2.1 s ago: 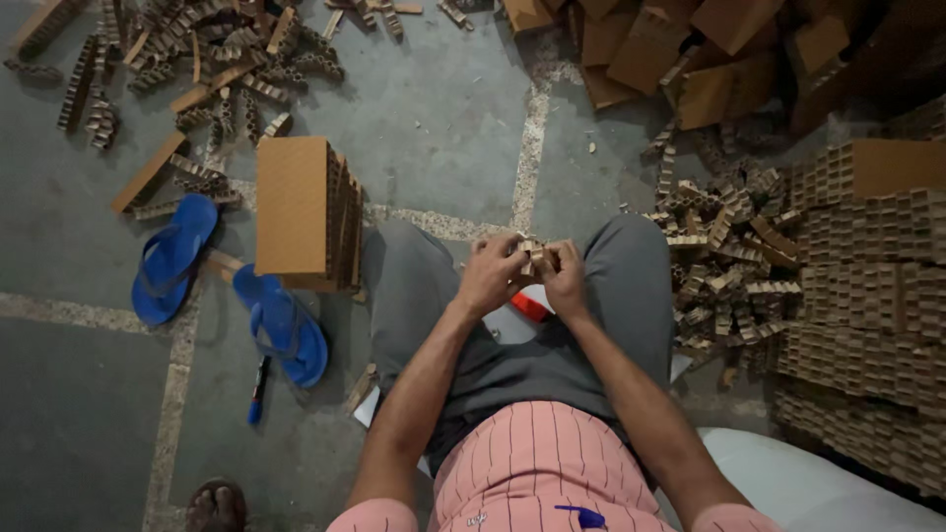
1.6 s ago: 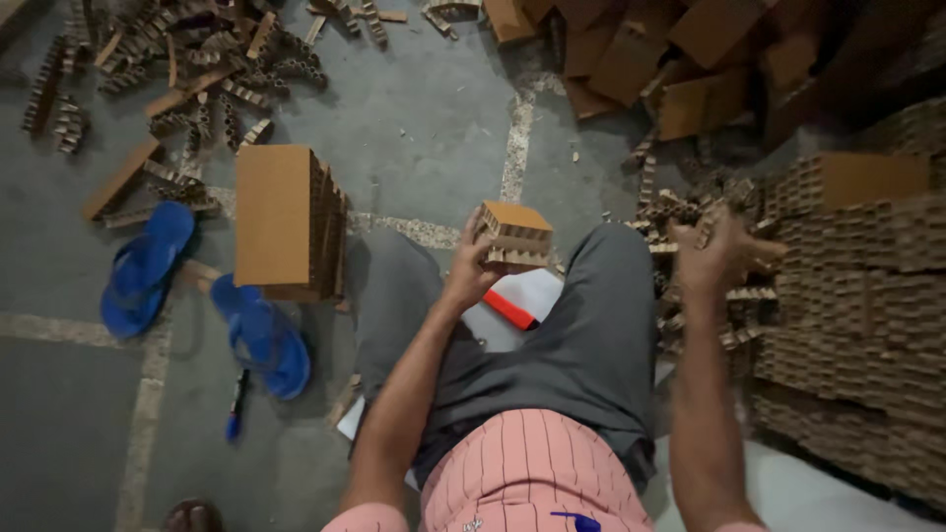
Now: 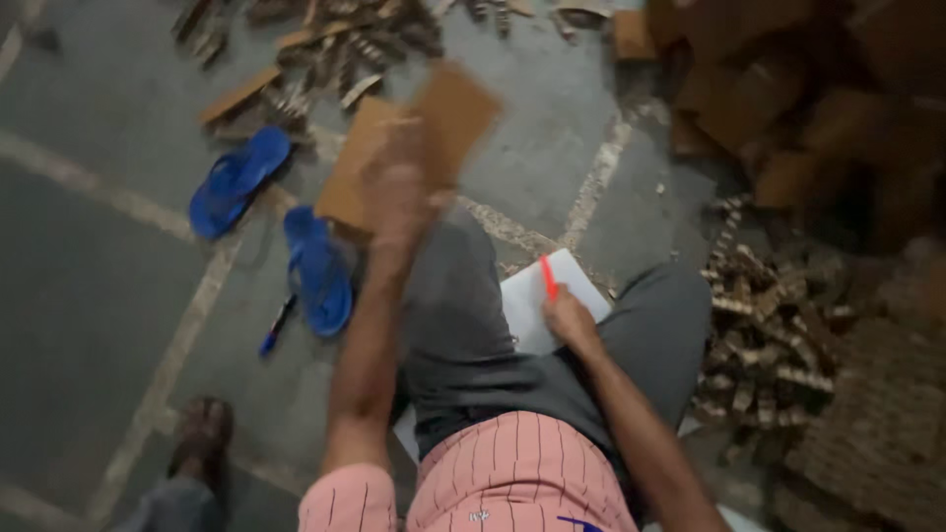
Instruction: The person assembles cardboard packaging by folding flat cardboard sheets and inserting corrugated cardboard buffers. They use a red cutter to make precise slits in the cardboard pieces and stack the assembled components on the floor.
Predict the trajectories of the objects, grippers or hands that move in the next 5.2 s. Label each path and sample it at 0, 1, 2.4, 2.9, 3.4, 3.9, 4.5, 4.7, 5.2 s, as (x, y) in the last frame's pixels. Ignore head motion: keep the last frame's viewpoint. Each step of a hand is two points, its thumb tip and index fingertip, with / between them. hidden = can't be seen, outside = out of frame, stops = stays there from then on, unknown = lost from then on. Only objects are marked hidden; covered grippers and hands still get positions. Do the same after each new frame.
red cutter: (548, 281) (522, 202) (509, 179) (514, 189) (515, 287) (518, 343) stops
honeycomb cardboard piece: (443, 126) (527, 208) (528, 200) (531, 199) (521, 198) (582, 269) (578, 288) (566, 303) (566, 297)
left hand: (442, 183)/(414, 122) (512, 226)/(514, 189) (513, 222)/(516, 182) (514, 222)/(517, 181) (508, 224)/(501, 181) (558, 297)/(548, 264) (552, 310)/(553, 299) (552, 321)/(553, 304) (555, 314)/(565, 292)
right hand: (554, 295)/(558, 290) (535, 243)/(539, 206) (533, 225)/(538, 191) (546, 234)/(541, 201) (538, 323)/(541, 290) (592, 272)/(587, 262) (599, 281)/(588, 271) (588, 276)/(585, 270) (646, 273)/(641, 273)

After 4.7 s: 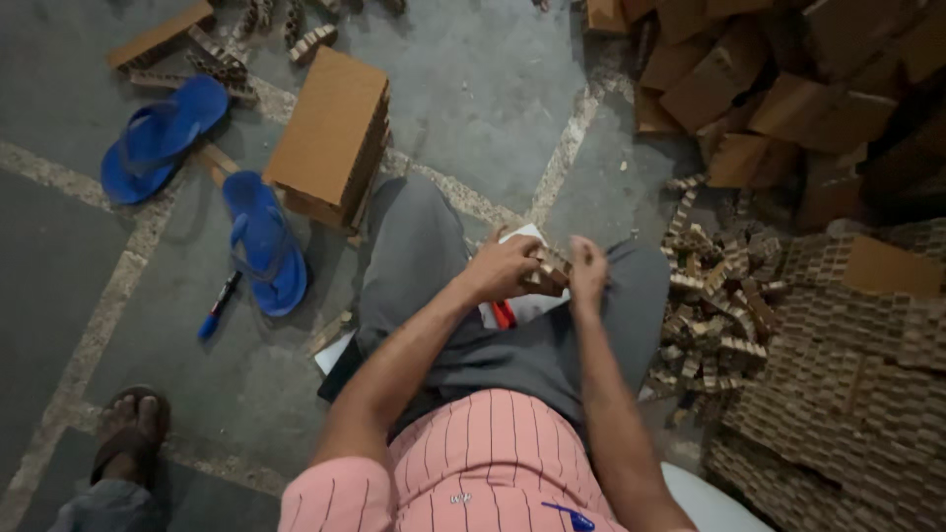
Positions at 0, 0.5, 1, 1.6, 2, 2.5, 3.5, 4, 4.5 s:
red cutter: (503, 313) (503, 313) (503, 313) (503, 313) (508, 280) (519, 261) (535, 229) (505, 157) (491, 143)
honeycomb cardboard piece: (548, 270) (551, 264) (553, 240) hidden hidden hidden hidden hidden hidden
honeycomb cardboard piece: (325, 126) (325, 126) (325, 126) (325, 126) (458, 104) (510, 181) (498, 182) (507, 181) (510, 180)
left hand: (536, 287)/(538, 270) (538, 280)/(550, 259) (527, 272)/(537, 243) (376, 150)/(311, 104) (462, 155)/(435, 83) (481, 213)/(484, 150) (483, 203)/(480, 161) (486, 188)/(493, 158) (492, 184)/(497, 157)
right hand: (570, 245)/(567, 239) (625, 244)/(619, 244) (581, 240)/(562, 246) (678, 170)/(711, 157) (500, 310)/(515, 289) (530, 289)/(534, 279) (535, 268)/(545, 245) (518, 218)/(524, 177) (513, 205)/(519, 168)

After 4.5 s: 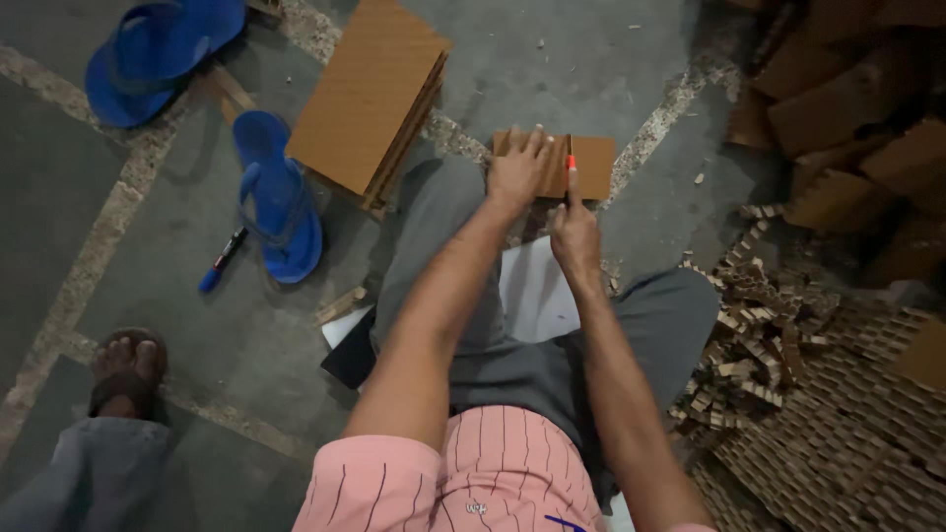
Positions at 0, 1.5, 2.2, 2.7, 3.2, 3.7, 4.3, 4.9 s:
red cutter: (572, 167) (538, 322) (620, 369) stops
honeycomb cardboard piece: (556, 166) (549, 176) (603, 267) (611, 270) (610, 270) (595, 281) (585, 286) (618, 270)
left hand: (535, 167)/(548, 137) (534, 188)/(537, 151) (581, 291)/(581, 253) (589, 296)/(590, 254) (573, 299)/(577, 279) (577, 306)/(583, 295) (581, 312)/(596, 292) (597, 293)/(618, 262)
right hand: (560, 206)/(576, 167) (533, 306)/(540, 276) (617, 268)/(619, 254) (608, 276)/(633, 259) (634, 271)/(620, 254) (620, 264)/(618, 255) (625, 276)/(611, 282) (672, 287)/(655, 288)

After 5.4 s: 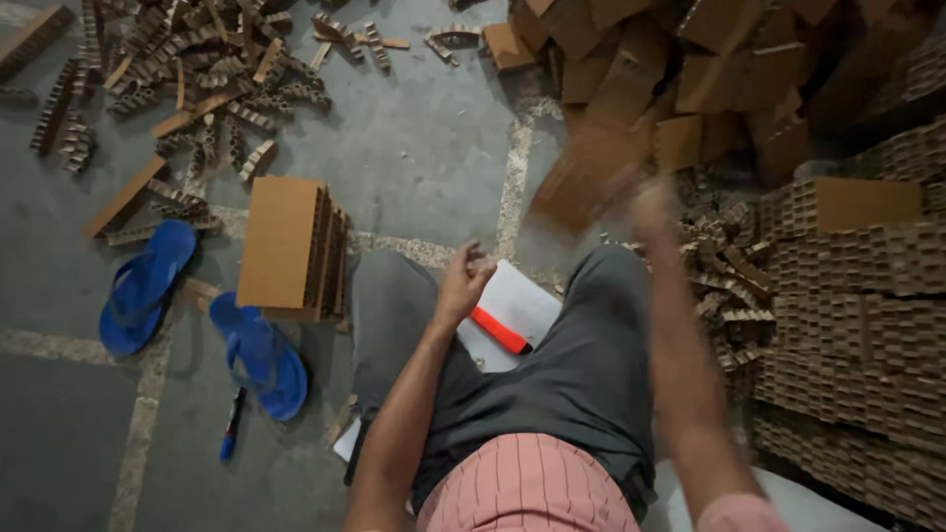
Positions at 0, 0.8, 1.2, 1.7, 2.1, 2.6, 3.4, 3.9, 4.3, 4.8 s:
red cutter: (500, 330) (464, 309) (491, 269) (402, 213) (393, 202) (381, 195) (443, 317) (492, 333) stops
honeycomb cardboard piece: (279, 242) (284, 207) (453, 219) (460, 218) (464, 218) (466, 218) (460, 223) (528, 252) (535, 259) (519, 284)
left hand: (492, 266)/(478, 242) (325, 250)/(248, 217) (432, 230)/(425, 197) (448, 250)/(436, 205) (446, 235)/(438, 200) (452, 243)/(438, 199) (449, 248)/(427, 205) (505, 280)/(491, 258) (496, 300)/(497, 282) (500, 310)/(501, 290)
right hand: (617, 191)/(627, 181) (487, 320)/(496, 305) (516, 286)/(518, 277) (467, 253)/(462, 215) (463, 242)/(459, 208) (457, 230)/(455, 202) (488, 328)/(487, 300) (537, 253)/(537, 241) (568, 257)/(546, 248) (542, 255)/(543, 246)

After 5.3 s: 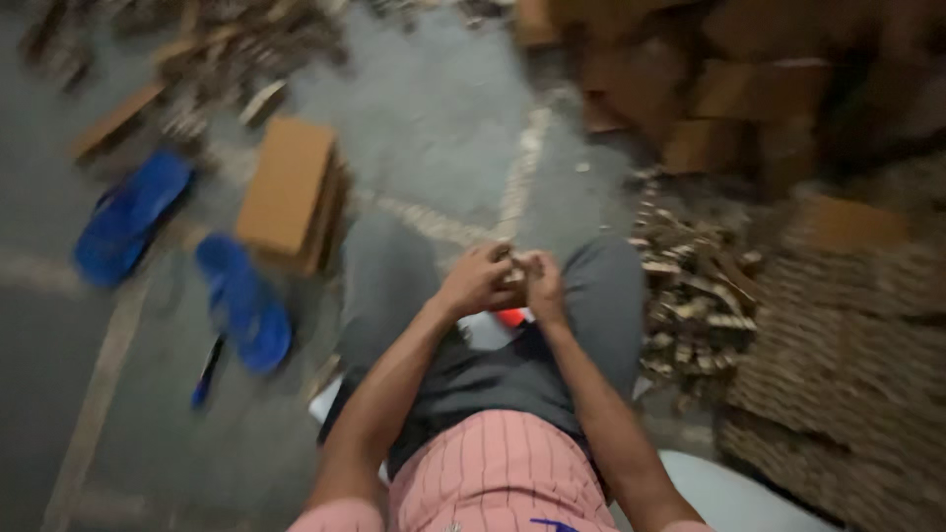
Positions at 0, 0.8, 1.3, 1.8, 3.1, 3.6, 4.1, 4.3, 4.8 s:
red cutter: (508, 316) (508, 316) (508, 316) (497, 297) (436, 205) (412, 175) (400, 164) (401, 165) (438, 250)
honeycomb cardboard piece: (510, 281) (526, 255) (632, 125) hidden hidden hidden hidden hidden hidden
honeycomb cardboard piece: (285, 185) (285, 185) (285, 185) (285, 185) (469, 206) (468, 200) stops
left hand: (511, 293)/(512, 271) (510, 279)/(515, 258) (492, 246)/(479, 220) (350, 194)/(297, 166) (455, 223)/(454, 182) (457, 220)/(452, 180) (457, 220)/(452, 179) (457, 212)/(454, 180) (450, 218)/(446, 176)
right hand: (526, 257)/(522, 262) (576, 252)/(563, 253) (642, 159)/(656, 149) (499, 290)/(510, 268) (487, 248)/(489, 209) (476, 228)/(476, 193) (474, 224)/(472, 188) (475, 214)/(471, 184) (495, 291)/(492, 258)

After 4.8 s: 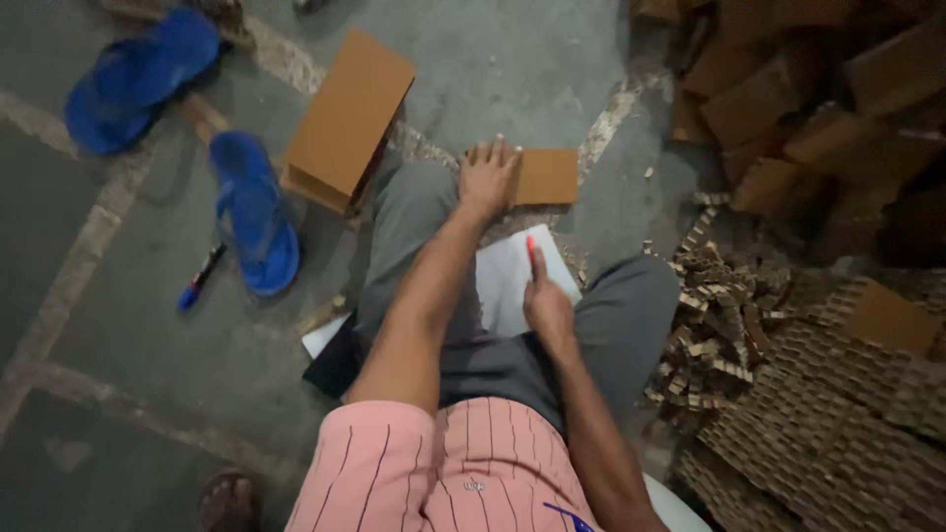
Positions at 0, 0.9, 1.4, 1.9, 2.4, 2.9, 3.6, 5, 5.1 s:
red cutter: (532, 251) (606, 350) (606, 350) (606, 350) (606, 350) (606, 350) (606, 350) (597, 271) (585, 273)
honeycomb cardboard piece: (528, 176) (607, 266) (573, 278) (571, 283) (583, 269) (588, 245) hidden hidden hidden
honeycomb cardboard piece: (349, 112) (349, 112) (349, 112) (349, 112) (349, 112) (349, 112) (349, 112) (536, 181) (522, 180)
corrugated cardboard strip: hidden hidden hidden (571, 263) (738, 294) hidden hidden hidden hidden
left hand: (505, 193)/(515, 148) (564, 297)/(564, 271) (557, 292)/(572, 278) (572, 301)/(578, 274) (566, 287)/(574, 258) (556, 270)/(566, 245) (522, 223)/(518, 190) (507, 173)/(510, 157) (501, 182)/(500, 158)
right hand: (531, 284)/(537, 250) (615, 272)/(593, 258) (591, 274)/(598, 266) (578, 271)/(585, 273) (720, 293)/(730, 292) (599, 254)/(582, 251) (678, 224)/(708, 209) (566, 272)/(564, 271) (561, 276)/(562, 265)

